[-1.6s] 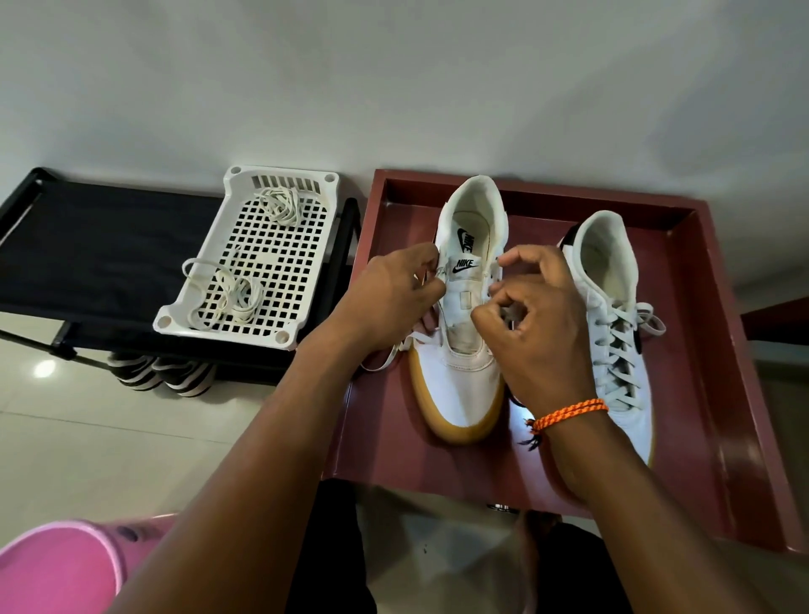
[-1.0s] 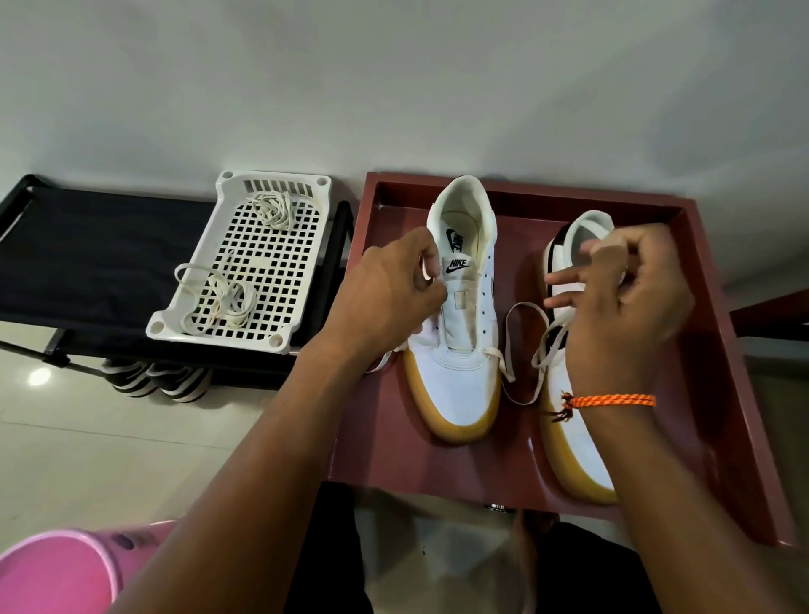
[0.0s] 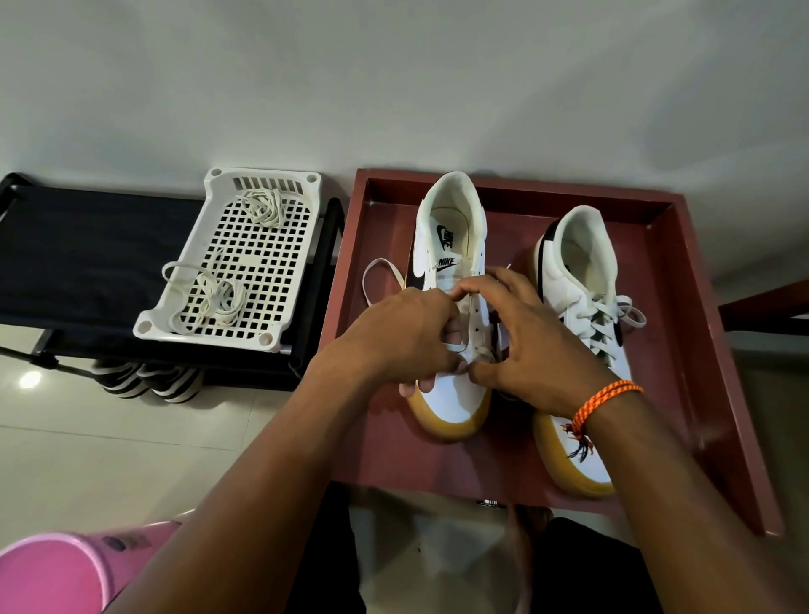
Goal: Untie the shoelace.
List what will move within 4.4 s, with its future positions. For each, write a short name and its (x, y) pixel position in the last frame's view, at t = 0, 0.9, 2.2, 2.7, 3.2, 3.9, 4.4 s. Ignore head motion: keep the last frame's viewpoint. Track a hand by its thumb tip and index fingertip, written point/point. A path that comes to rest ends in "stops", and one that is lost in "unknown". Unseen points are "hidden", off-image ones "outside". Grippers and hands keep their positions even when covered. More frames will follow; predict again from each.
white shoelace: (460, 352) (455, 317) (442, 305) (433, 298) (440, 301) (449, 315) (452, 314)
left hand: (462, 359)/(450, 347) (438, 312)/(460, 283) (425, 285)/(441, 283) (412, 267)/(434, 270) (435, 273)/(443, 279) (453, 317)/(465, 317) (447, 313)/(465, 317)
right hand: (469, 373)/(452, 291) (463, 358)/(473, 304) stops

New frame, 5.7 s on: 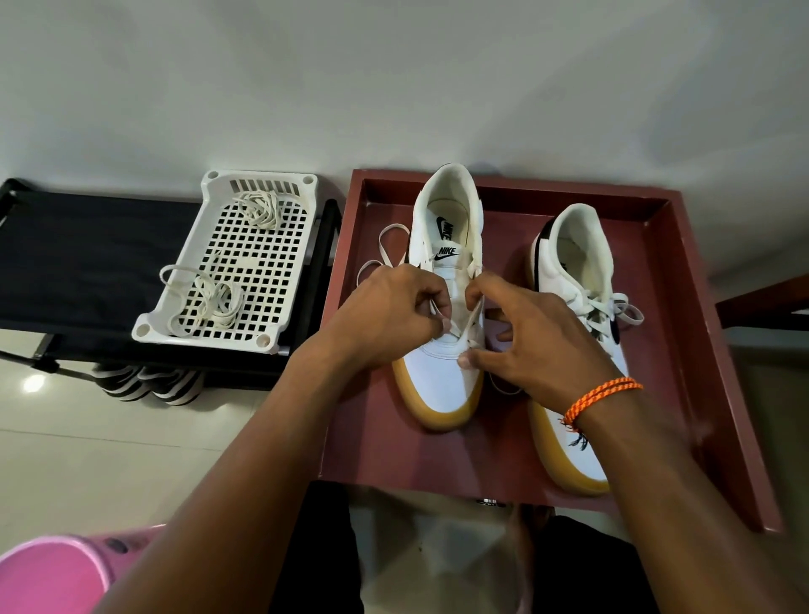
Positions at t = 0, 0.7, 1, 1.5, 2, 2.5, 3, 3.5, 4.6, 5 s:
white sneaker with tan sole: (444, 303) (450, 306) (463, 304) (458, 302) stops
white shoelace: (442, 317) (450, 315) (459, 319) (401, 301) (460, 317) (386, 294) (441, 311) (484, 308) (463, 300) (469, 304)
left hand: (439, 325)/(445, 323) (452, 314)/(456, 323) (455, 317)/(461, 319) (376, 248)/(392, 249) (470, 318)/(472, 317) (370, 248)/(388, 240) (452, 281)/(428, 256) (427, 272)/(431, 260) (447, 300)/(451, 247) (442, 299)/(452, 248)
right hand: (458, 360)/(473, 307) (462, 360)/(486, 308) (472, 358)/(498, 307) (472, 356)/(495, 306) (466, 356)/(491, 306) (472, 357)/(487, 309) (443, 314)/(450, 319) (508, 265)/(510, 286) (490, 305)/(479, 301) (489, 298)/(484, 303)

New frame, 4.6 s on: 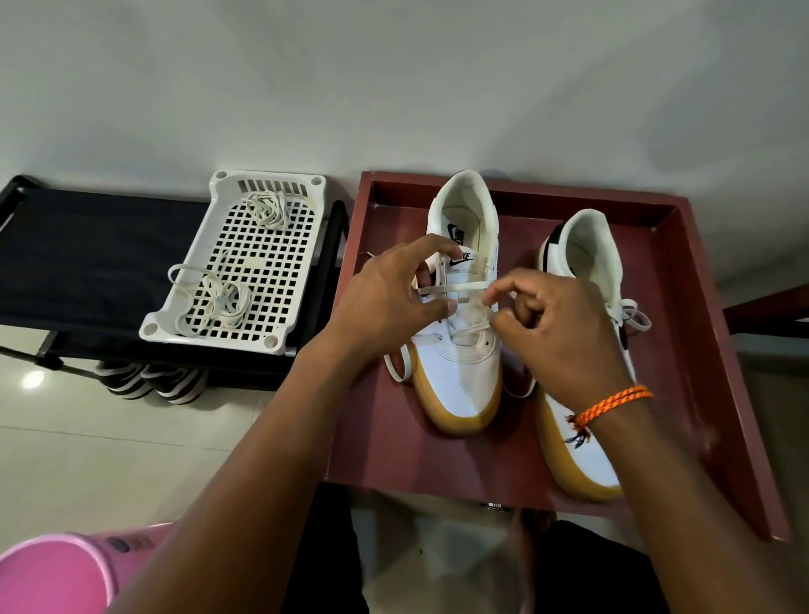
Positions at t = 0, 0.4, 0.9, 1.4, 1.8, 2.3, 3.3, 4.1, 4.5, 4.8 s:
white shoelace: (473, 304) (478, 309) (472, 307) (466, 311) (447, 330) (452, 327) (481, 311) (484, 307) (499, 299) (516, 298)
left hand: (455, 304)/(461, 251) (451, 303)/(461, 252) (449, 303)/(460, 250) (450, 304)/(461, 251) (448, 301)/(460, 252) (448, 302)/(462, 253) (436, 303)/(459, 252) (439, 303)/(462, 255) (442, 308)/(461, 259) (453, 302)/(464, 236)
right hand: (500, 309)/(488, 305) (498, 302)/(493, 308) (493, 305)/(493, 315) (485, 304)/(489, 315) (462, 330)/(454, 333) (461, 331)/(454, 333) (527, 286)/(522, 297) (522, 281)/(537, 287) (554, 269)/(564, 270) (570, 236)/(574, 234)

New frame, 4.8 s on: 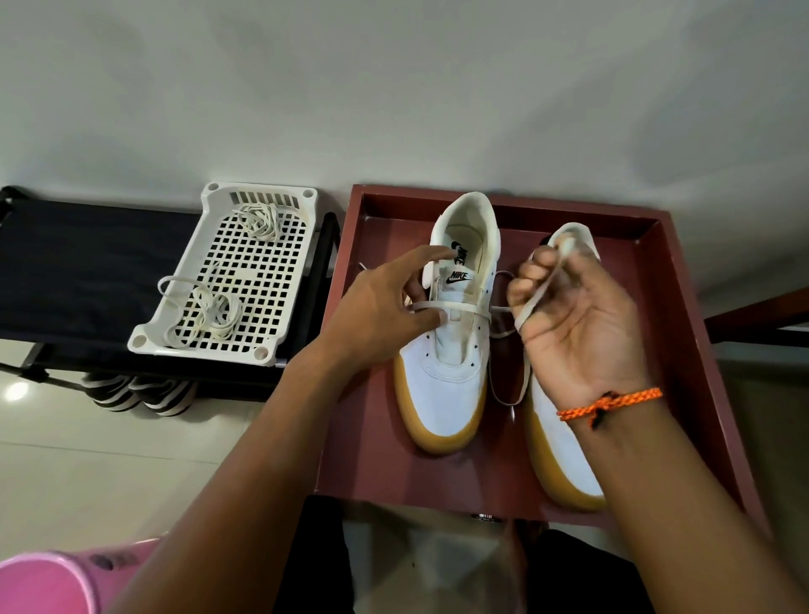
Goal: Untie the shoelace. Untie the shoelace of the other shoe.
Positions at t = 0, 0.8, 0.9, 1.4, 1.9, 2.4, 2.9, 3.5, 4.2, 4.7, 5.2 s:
white shoelace: (503, 310) (402, 355) (421, 331) (466, 290) (495, 279) (465, 277) (427, 268) (101, 463) outside hidden hidden
left hand: (442, 313)/(452, 249) (447, 297)/(446, 253) (439, 307)/(441, 246) (470, 259)/(494, 275) (431, 276)/(449, 272) (462, 274)/(453, 258) (354, 301)/(361, 326) (92, 447)/(133, 452) outside outside (179, 378)/(196, 378)
right hand: (554, 250)/(558, 249) (443, 340)/(413, 343) (457, 314)/(443, 296) (485, 275)/(475, 270) (577, 249)/(565, 249) (464, 290)/(456, 295) (467, 270)/(468, 265) (133, 418)/(120, 431) outside outside (207, 371)/(176, 369)

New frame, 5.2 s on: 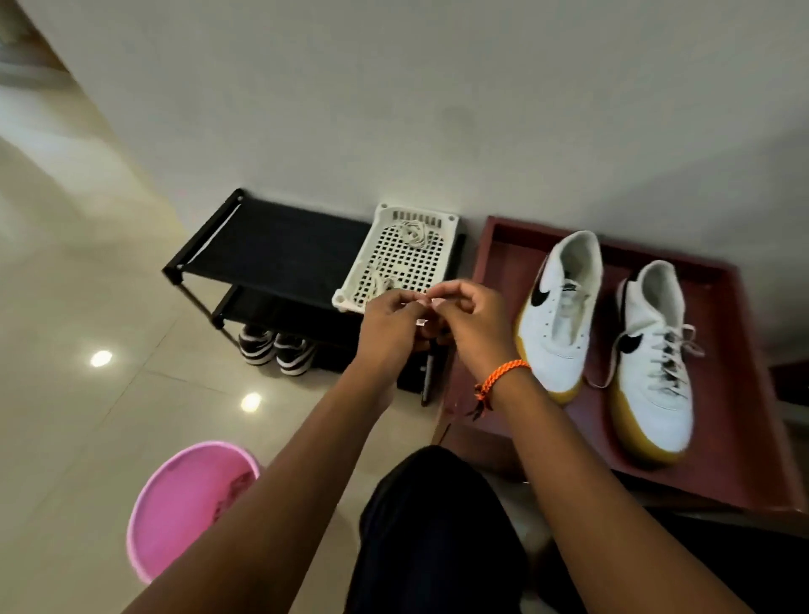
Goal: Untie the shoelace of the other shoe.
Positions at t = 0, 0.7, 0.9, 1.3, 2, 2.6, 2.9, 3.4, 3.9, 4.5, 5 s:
white sneaker with tan sole: (561, 317) (570, 319) (562, 315) (526, 297) stops
white sneaker with tan sole: (655, 362) (655, 362) (655, 362) (655, 362) (641, 371) (618, 371) stops
white shoelace: (667, 354) (667, 354) (667, 354) (667, 354) (667, 354) (651, 338) (649, 340) (640, 338) (648, 332) stops
left hand: (425, 308)/(432, 310) (583, 291)/(590, 287) (566, 283)/(561, 288) (549, 281)/(548, 272) (680, 341)/(679, 316) (653, 337)/(657, 318) (644, 334)/(641, 318) (645, 339)/(647, 302) stops
right hand: (439, 307)/(428, 301) (591, 320)/(590, 302) (574, 307)/(580, 295) (568, 319)/(557, 294) (681, 340)/(678, 303) (652, 349)/(667, 325) (656, 351)/(668, 329) (650, 324)/(631, 316) (676, 313)/(667, 322) (683, 314)/(671, 323) (668, 317)/(658, 320)

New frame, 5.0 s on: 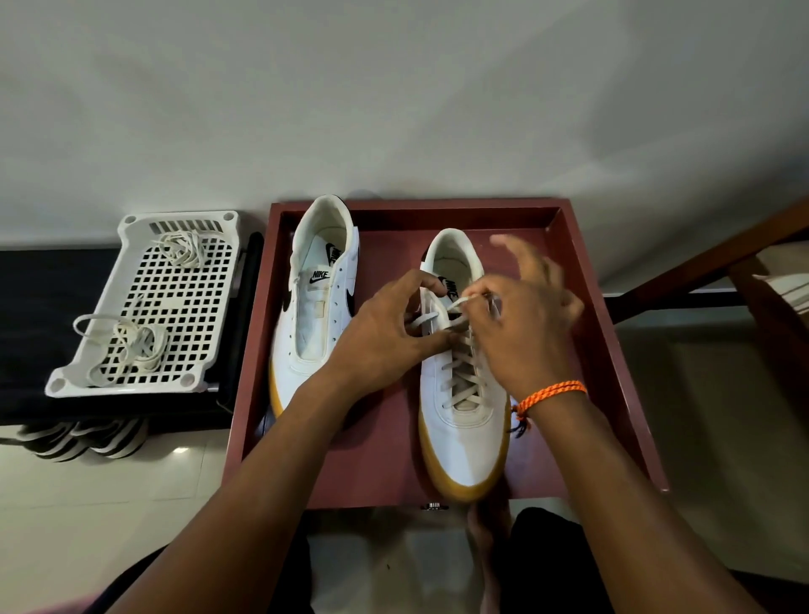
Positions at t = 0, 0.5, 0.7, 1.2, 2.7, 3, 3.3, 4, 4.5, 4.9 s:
white shoelace: (460, 319) (461, 321) (461, 318) (462, 317) (461, 342) (455, 318) (465, 337) (463, 339) (463, 329) (462, 316)
left hand: (461, 333)/(446, 291) (463, 332)/(447, 290) (464, 333)/(446, 289) (461, 332)/(441, 291) (461, 310)/(463, 312) (424, 287)/(431, 272) (466, 309)/(467, 308) (466, 309)/(462, 311) (458, 298)/(467, 291) (444, 269)/(447, 280)
right hand: (475, 300)/(465, 307) (471, 303)/(461, 310) (471, 300)/(454, 291) (479, 303)/(466, 290) (474, 326)/(463, 271) (464, 334)/(475, 299) (466, 331)/(470, 282) stops

